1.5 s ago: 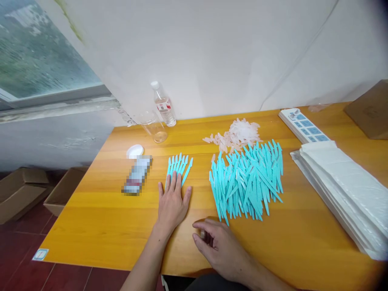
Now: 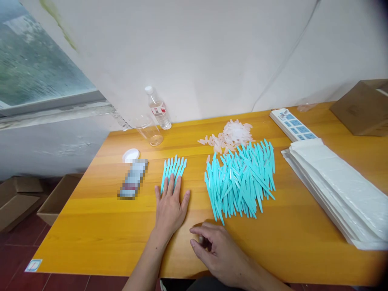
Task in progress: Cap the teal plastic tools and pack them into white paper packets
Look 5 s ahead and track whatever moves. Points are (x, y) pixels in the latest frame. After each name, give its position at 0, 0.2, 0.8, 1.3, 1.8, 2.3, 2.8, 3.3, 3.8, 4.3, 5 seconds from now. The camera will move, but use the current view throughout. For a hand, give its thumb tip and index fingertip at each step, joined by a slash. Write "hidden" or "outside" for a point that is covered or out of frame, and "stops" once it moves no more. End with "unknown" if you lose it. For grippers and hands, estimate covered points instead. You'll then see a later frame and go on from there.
teal plastic tool: hidden hidden hidden (234, 177) (235, 173) (236, 190) (230, 198) (210, 208) (209, 215) (209, 224) (197, 221)
translucent plastic cap: (209, 158) (209, 158) (209, 158) (209, 158) (207, 159) (204, 164) (194, 182) (192, 192) (197, 196) (195, 201) (189, 199)
left hand: (188, 193)/(182, 177) (206, 189)/(205, 188) (213, 186)/(211, 193) (213, 174)/(212, 178) (206, 158)/(205, 158) (202, 164)/(201, 167) (191, 177)/(190, 176) (188, 190)/(185, 191) (199, 203)/(197, 192) (190, 199)/(191, 204) (200, 208)/(203, 205)
right hand: (194, 242)/(188, 236) (204, 236)/(198, 236) (223, 199)/(218, 197) (230, 189)/(222, 187) (237, 184)/(231, 185) (239, 193)/(234, 193) (235, 196)/(228, 197) (226, 202)/(221, 202) (225, 204)/(219, 203) (227, 207)/(221, 206) (211, 208)/(207, 210)

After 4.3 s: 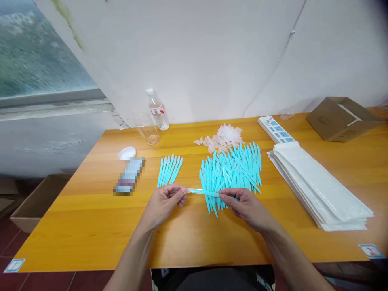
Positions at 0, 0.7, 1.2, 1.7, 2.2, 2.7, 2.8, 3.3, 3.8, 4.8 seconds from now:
teal plastic tool: (207, 193) (199, 194) (183, 170) stops
teal plastic tool: hidden hidden hidden hidden hidden (222, 177) (221, 178) (221, 172) (222, 172) (214, 177)
translucent plastic cap: (192, 191) (186, 189) (187, 163) stops
translucent plastic cap: hidden hidden hidden hidden hidden hidden hidden hidden (198, 146) (198, 175)
left hand: (188, 190)/(188, 195) (196, 198)/(198, 197) (182, 171)/(182, 174) (197, 171)/(195, 174) (211, 173)/(210, 176) (228, 197)/(227, 206) (227, 199)/(224, 208) (195, 145)/(197, 144) (199, 146)/(196, 147) (195, 176)/(197, 175)
right hand: (220, 196)/(214, 198) (206, 197)/(202, 201) (194, 219)/(193, 220) (222, 191)/(223, 197) (226, 192)/(227, 198) (221, 184)/(219, 188) (221, 183)/(219, 185) (230, 178)/(226, 182) (231, 177)/(230, 185) (224, 180)/(219, 190)

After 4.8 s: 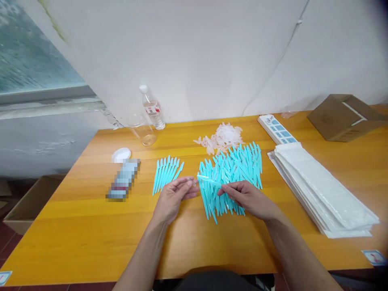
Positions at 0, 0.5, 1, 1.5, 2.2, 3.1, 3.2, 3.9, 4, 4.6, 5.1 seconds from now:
teal plastic tool: (212, 182) (208, 189) (208, 193) (199, 196) (181, 177) stops
translucent plastic cap: (195, 180) (193, 185) (192, 189) (188, 187) (188, 168) stops
white paper packet: (323, 184) (323, 184) (323, 184) (323, 184) (323, 184) (323, 184) (323, 184) (323, 184) (323, 184) (318, 180) (325, 173)
left hand: (192, 182)/(194, 179) (188, 183)/(186, 182) (186, 187)/(184, 187) (198, 197)/(201, 198) (179, 184)/(178, 180) (167, 190)/(166, 178) (167, 190)/(167, 179) (168, 193)/(165, 180) (169, 193)/(166, 180) (203, 215)/(203, 194) (221, 219)/(218, 194)
right hand: (223, 187)/(218, 196) (220, 193)/(218, 205) (220, 196)/(218, 210) (206, 201)/(208, 216) (231, 207)/(236, 219) (227, 209)/(229, 217) (227, 209)/(229, 217) (227, 210)/(229, 217) (226, 210)/(228, 217) (307, 171)/(340, 166) (335, 166)/(334, 161)

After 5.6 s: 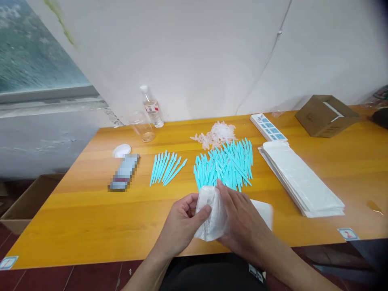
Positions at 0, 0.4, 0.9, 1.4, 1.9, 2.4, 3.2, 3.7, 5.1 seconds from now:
teal plastic tool: (170, 168) (170, 168) (170, 168) (170, 168) (170, 168) (170, 168) (173, 164) (176, 180) hidden
teal plastic tool: (172, 171) (172, 171) (172, 171) (172, 171) (171, 169) (173, 185) hidden hidden hidden
teal plastic tool: (176, 172) (176, 172) (183, 169) (193, 202) hidden hidden hidden hidden hidden
translucent plastic cap: (184, 162) (184, 162) (188, 164) (181, 201) hidden hidden hidden hidden hidden
white paper packet: (233, 215) (229, 216) (236, 200) (231, 207) (228, 219) (233, 213) (229, 213) (237, 209) (228, 209)
left hand: (210, 205)/(211, 200) (189, 195)/(188, 199) (183, 172)/(182, 175) (189, 204)/(185, 199) (173, 178)/(172, 174) (173, 178)/(172, 181) (173, 170)/(172, 168) (170, 175)/(170, 177) (168, 172)/(168, 170)
right hand: (219, 227)/(218, 185) (223, 223)/(209, 197) (231, 209)/(223, 179) (219, 215)/(208, 187) (208, 228)/(195, 200) (212, 218)/(201, 190) (209, 220)/(200, 190) (212, 214)/(205, 185) (210, 217)/(199, 188)

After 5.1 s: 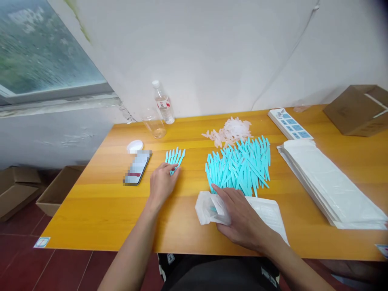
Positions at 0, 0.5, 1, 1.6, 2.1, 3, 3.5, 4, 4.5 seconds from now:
teal plastic tool: (173, 157) (173, 157) (173, 157) (173, 157) (173, 157) (173, 157) (173, 157) (177, 154) (184, 168)
teal plastic tool: (176, 155) (176, 155) (176, 155) (176, 155) (176, 155) (183, 164) hidden hidden hidden
teal plastic tool: (181, 160) (188, 170) hidden hidden hidden hidden hidden hidden hidden
white paper packet: (247, 213) (253, 211) (250, 210) (251, 211) (252, 210) (254, 210) (252, 210) (255, 211) (256, 211)
left hand: (180, 169)/(179, 167) (184, 169)/(183, 172) (201, 204)/(201, 197) (182, 168)/(180, 172) (207, 210)/(210, 204) (180, 168)/(180, 171) (176, 180)/(177, 177) (173, 164)/(169, 166) (176, 166)/(176, 170)
right hand: (223, 218)/(212, 188) (227, 214)/(218, 184) (224, 215)/(215, 184) (227, 218)/(215, 186) (223, 213)/(218, 181) (227, 213)/(221, 181) (224, 213)/(220, 180) (226, 214)/(220, 181) (226, 210)/(222, 179)

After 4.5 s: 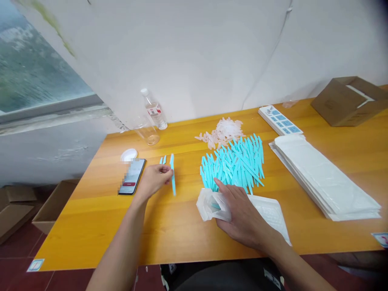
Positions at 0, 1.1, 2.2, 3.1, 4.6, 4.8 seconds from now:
teal plastic tool: (161, 161) (161, 161) (164, 181) hidden hidden hidden
teal plastic tool: (164, 160) (168, 174) hidden hidden hidden hidden
white paper packet: (250, 211) (248, 211) (244, 210) (234, 233) (193, 116) (193, 118)
left hand: (170, 172)/(170, 175) (167, 175)/(166, 177) (164, 180)/(164, 182) (216, 229)/(218, 197) (175, 121)/(173, 119) (179, 119)/(174, 118)
right hand: (221, 213)/(214, 181) (220, 216)/(213, 180) (217, 215)/(212, 180) (221, 262)/(264, 190) (207, 105)/(210, 104) (208, 104)/(211, 102)

